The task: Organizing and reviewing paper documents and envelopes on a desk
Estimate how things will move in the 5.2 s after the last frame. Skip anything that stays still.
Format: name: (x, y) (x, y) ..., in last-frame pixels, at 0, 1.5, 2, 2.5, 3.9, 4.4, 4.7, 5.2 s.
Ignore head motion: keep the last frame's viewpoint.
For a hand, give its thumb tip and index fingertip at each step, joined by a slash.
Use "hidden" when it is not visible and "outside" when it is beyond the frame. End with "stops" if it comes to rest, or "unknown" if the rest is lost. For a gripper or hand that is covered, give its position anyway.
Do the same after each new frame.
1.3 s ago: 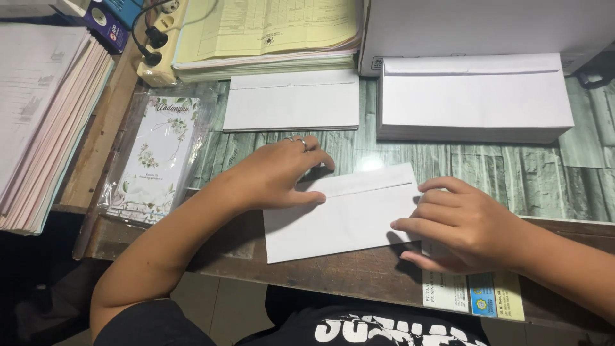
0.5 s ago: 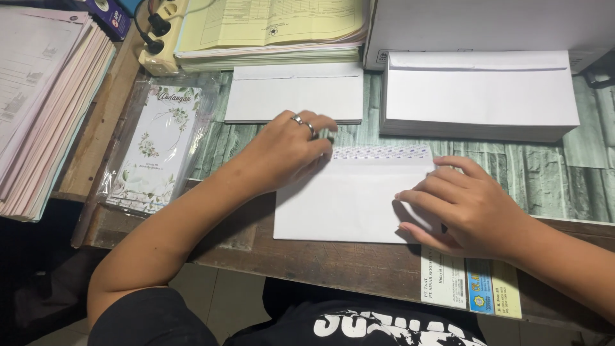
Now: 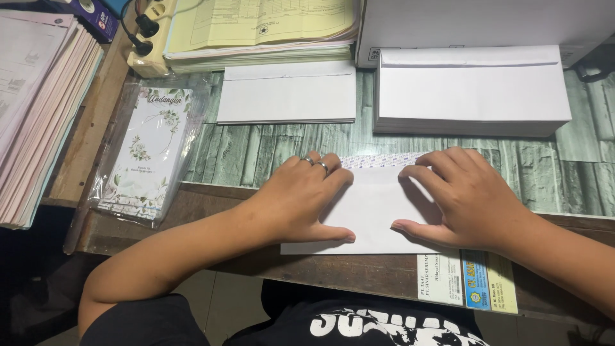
white envelope with patterned flap: (370, 210) (392, 238) (392, 238) (395, 245) (392, 250) (401, 248) (394, 247) (393, 200)
folded pink printed form: hidden (383, 213) (388, 215) (392, 217) (398, 228) (404, 213) (402, 213) (398, 154)
left hand: (353, 240)/(337, 184) (371, 217)/(365, 222) (373, 207)/(364, 215) (376, 207)/(373, 213) (379, 215)/(373, 218) (383, 220)/(375, 216) (382, 225)/(388, 217) (351, 170)/(342, 106)
right hand: (395, 228)/(407, 175) (389, 250)/(398, 210) (386, 251)/(384, 198) (388, 252)/(398, 221) (398, 235)/(396, 235) (410, 202)/(408, 204) (407, 202)/(405, 195) (434, 170)/(433, 161)

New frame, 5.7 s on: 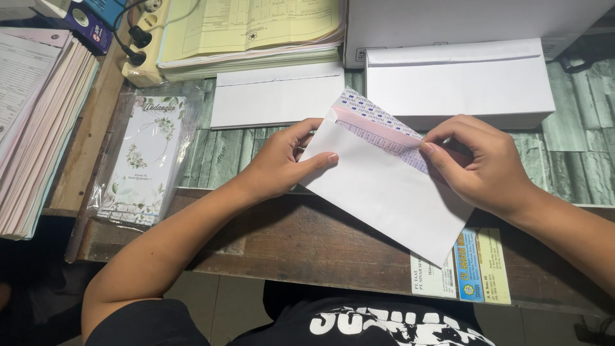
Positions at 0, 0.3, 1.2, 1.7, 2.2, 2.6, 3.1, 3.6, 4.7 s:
white envelope with patterned flap: (386, 185) (393, 186) (385, 245) (380, 248) (380, 248) (380, 248) (380, 248) (383, 253) (408, 126)
folded pink printed form: (386, 137) (389, 138) (404, 145) (397, 163) (378, 153) (394, 133) (421, 114) (436, 113) (407, 170)
left hand: (334, 159)/(340, 129) (337, 170)/(347, 140) (324, 231)/(344, 199) (336, 174)/(331, 121) (310, 151)/(316, 113) (312, 134)/(309, 99) (325, 148)/(306, 134) (350, 243)/(366, 178) (333, 97)/(347, 95)
right hand: (424, 147)/(424, 146) (428, 142)/(428, 142) (444, 128)/(445, 128) (433, 144)/(432, 143) (422, 163)/(421, 130) (457, 119)/(460, 101) (487, 96)/(481, 106) (489, 99)/(509, 74) (478, 142)/(480, 91)

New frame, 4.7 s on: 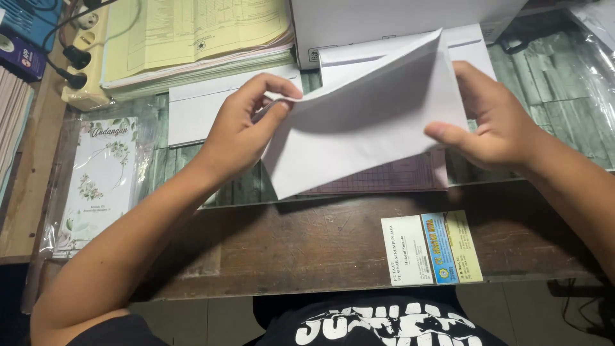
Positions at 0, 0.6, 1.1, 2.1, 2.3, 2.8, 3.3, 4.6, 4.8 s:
white envelope with patterned flap: (363, 125) (392, 83) (392, 77) (397, 71) (403, 70) (405, 68) (417, 59) (413, 64) (411, 64)
thick stack of white envelopes: (466, 60) (466, 60) (466, 60) (399, 79) (405, 78) (407, 76) (414, 70) (411, 73) (410, 74)
left hand: (287, 104)/(301, 100) (368, 108)/(363, 62) (332, 137)/(298, 64) (338, 147)/(321, 88) (342, 152)/(325, 90) (345, 154)/(319, 85) (350, 90)/(319, 67) (342, 82)/(315, 60) (314, 81)/(311, 64)
right hand: (434, 132)/(428, 82) (399, 155)/(394, 82) (438, 72)/(412, 70) (439, 107)/(466, 37) (438, 110)/(471, 30) (570, 48)/(512, 9) (608, 34)/(507, 7) (565, 49)/(494, 14) (555, 52)/(514, 8)

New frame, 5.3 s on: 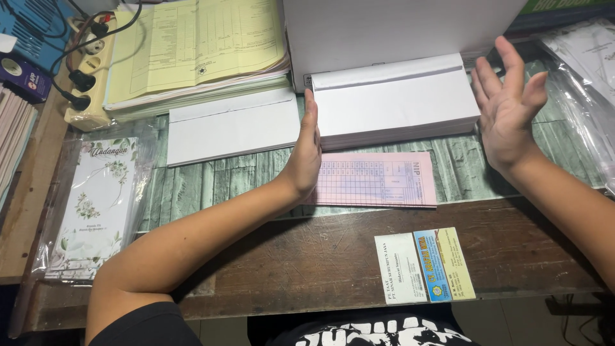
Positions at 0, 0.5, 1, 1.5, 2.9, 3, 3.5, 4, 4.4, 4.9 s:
white envelope with patterned flap: (394, 96) (397, 97) (395, 101) (391, 102) (384, 105) (387, 105) (390, 103) (389, 103) (394, 102) (396, 101)
left hand: (312, 113)/(306, 91) (317, 117)/(309, 93) (319, 138)/(318, 58) (309, 111)/(363, 82) (296, 111)/(298, 84) (285, 108)/(299, 84) (286, 102)/(301, 89) (288, 102)/(307, 90) (289, 100)/(310, 89) (292, 99)/(313, 88)
right hand: (553, 80)/(500, 39) (571, 83)/(486, 43) (474, 95)/(486, 51) (435, 130)/(429, 107) (506, 77)/(474, 51) (508, 75)/(473, 48) (520, 70)/(486, 42) (534, 66)/(493, 42) (533, 67)/(483, 48) (539, 66)/(488, 46)

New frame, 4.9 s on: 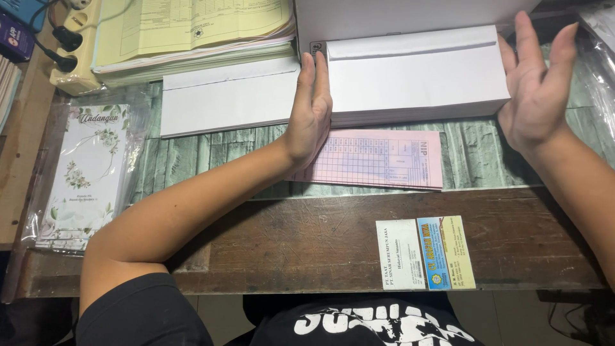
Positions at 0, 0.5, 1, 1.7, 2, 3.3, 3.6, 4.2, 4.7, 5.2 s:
folded pink printed form: (367, 159) (367, 159) (367, 159) (367, 159) (367, 159) (388, 158) (387, 148) (401, 165) (376, 164) (327, 192)
left hand: (299, 63)/(322, 55) (292, 71)/(313, 51) (292, 67)/(311, 42) (273, 67)/(301, 28) (272, 64)/(306, 27) (346, 191)/(348, 141) (337, 176)/(337, 165) (366, 163)/(346, 162) (355, 161)/(334, 154) (289, 192)/(272, 197)
right hand: (586, 35)/(523, 14) (557, 42)/(523, 20) (571, 39)/(525, 14) (588, 49)/(535, 9) (598, 43)/(536, 5) (420, 174)/(424, 138) (414, 193)/(423, 146) (459, 134)/(459, 111) (457, 131)/(456, 101) (402, 164)/(386, 141)

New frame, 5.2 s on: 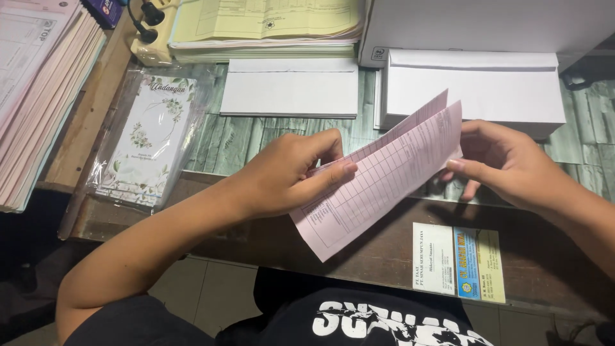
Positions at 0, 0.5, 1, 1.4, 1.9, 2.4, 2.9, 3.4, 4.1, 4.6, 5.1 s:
folded pink printed form: (380, 181) (373, 174) (367, 169) (388, 177) (408, 185) (402, 194) (378, 203) (393, 207) (412, 211) (418, 210) (406, 200)
left hand: (352, 171)/(333, 175) (320, 147)/(304, 154) (295, 143)/(304, 151) (308, 128)/(319, 139) (352, 191)/(349, 117) (360, 189)/(357, 116) (296, 150)/(312, 159) (337, 174)/(343, 147) (348, 233)/(372, 153) (342, 229)/(365, 160) (350, 234)/(362, 158)
right hand: (450, 168)/(436, 145) (459, 149)/(454, 126) (472, 137)/(468, 120) (473, 135)/(468, 119) (479, 127)/(470, 117) (478, 135)/(468, 123) (481, 145)/(462, 148) (466, 167)/(448, 157) (487, 163)/(481, 163) (515, 157)/(503, 157) (465, 185)/(466, 162)

